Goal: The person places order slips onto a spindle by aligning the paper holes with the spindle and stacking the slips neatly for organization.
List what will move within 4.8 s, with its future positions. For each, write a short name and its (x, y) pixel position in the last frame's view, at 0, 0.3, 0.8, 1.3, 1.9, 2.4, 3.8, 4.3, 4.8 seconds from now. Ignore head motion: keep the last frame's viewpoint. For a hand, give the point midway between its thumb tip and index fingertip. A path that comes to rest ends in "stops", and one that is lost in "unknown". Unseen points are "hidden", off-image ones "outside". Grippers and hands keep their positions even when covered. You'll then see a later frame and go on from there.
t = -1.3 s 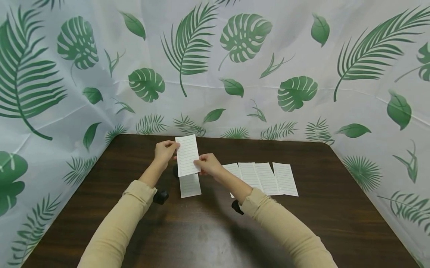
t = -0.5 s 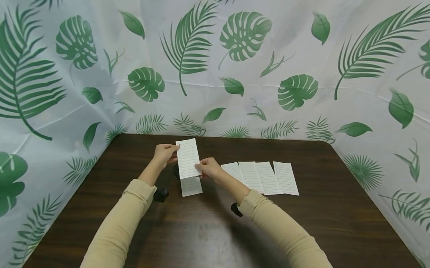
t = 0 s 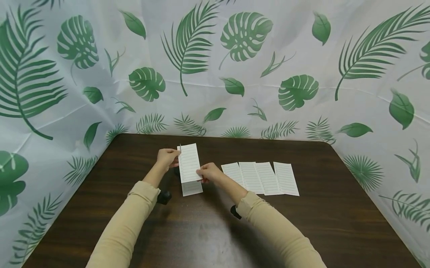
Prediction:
white lined order slip: (189, 162) (189, 167) (190, 172) (190, 175) stops
left hand: (187, 152) (187, 156) (187, 161) (188, 164) stops
right hand: (204, 174) (205, 178) (207, 184) (208, 186) (210, 187) (212, 186) (226, 177) (238, 173) (241, 177)

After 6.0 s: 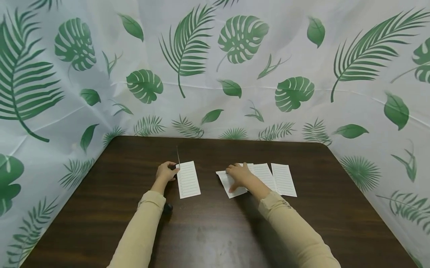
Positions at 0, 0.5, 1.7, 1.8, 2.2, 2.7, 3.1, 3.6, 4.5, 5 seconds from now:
white lined order slip: (230, 182) (226, 181) (222, 165) (223, 166) (223, 164) (222, 164) (223, 163) (223, 163) (218, 168) (211, 173)
left hand: (185, 166) (185, 166) (185, 166) (185, 166) (185, 166) (185, 166) (185, 166) (181, 163) (202, 165) (208, 163)
right hand: (235, 182) (231, 177) (237, 177) (237, 175) (236, 175) (235, 177) (236, 175) (236, 176) (230, 180) (224, 184)

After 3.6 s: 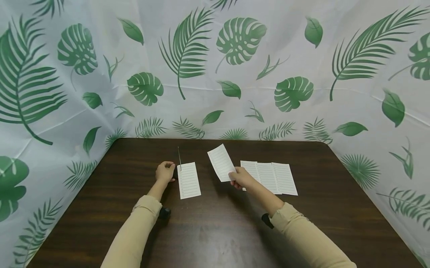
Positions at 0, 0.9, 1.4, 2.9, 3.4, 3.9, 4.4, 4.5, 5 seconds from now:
white lined order slip: (222, 162) (217, 167) (212, 171) (195, 154) (187, 154) (187, 156) stops
left hand: (182, 164) (202, 165) (208, 164) (190, 141) (185, 142) stops
right hand: (236, 176) (230, 180) (224, 183) (210, 170) (202, 169) (201, 171) stops

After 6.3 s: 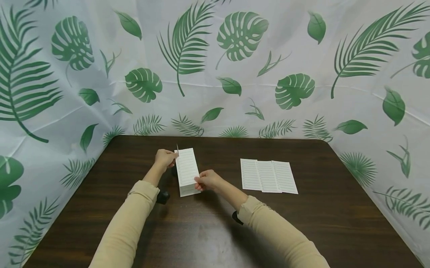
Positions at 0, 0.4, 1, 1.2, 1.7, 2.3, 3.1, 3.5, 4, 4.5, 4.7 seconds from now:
white lined order slip: (187, 167) (187, 171) (188, 175) stops
left hand: (185, 155) (185, 160) (185, 162) stops
right hand: (203, 180) (203, 184) (204, 190) (205, 190) (206, 192) (207, 193) (208, 191) (212, 188) (223, 185) (237, 175) (243, 175)

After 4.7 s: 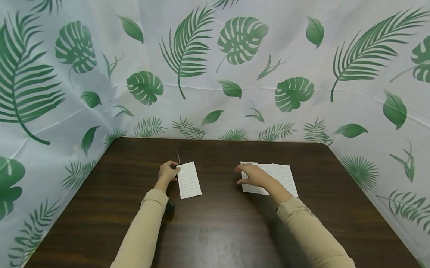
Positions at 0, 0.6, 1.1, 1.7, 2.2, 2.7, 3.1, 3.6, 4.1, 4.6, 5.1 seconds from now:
white lined order slip: (251, 179) (251, 177) (249, 178) (244, 173) (242, 179) (243, 180) (243, 180) (243, 179) (241, 173) (239, 168) (236, 167)
right hand: (243, 177) (249, 177) (246, 179) (241, 172) (238, 173) (238, 178) (248, 177) (252, 178) (249, 170) (253, 164) (249, 174)

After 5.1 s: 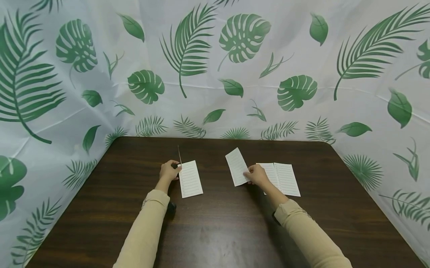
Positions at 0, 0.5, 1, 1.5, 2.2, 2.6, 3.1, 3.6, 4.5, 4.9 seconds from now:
white lined order slip: (237, 167) (235, 166) (230, 166) (229, 168) (225, 168) (225, 168) (222, 168) (216, 170) (206, 161) (198, 153)
left hand: (187, 165) (187, 165) (187, 164) (186, 164) (181, 169) (183, 173) (194, 174) (207, 166) (202, 150) (195, 142)
right hand: (250, 173) (249, 174) (246, 176) (243, 176) (240, 176) (240, 177) (237, 177) (231, 179) (224, 174) (215, 166)

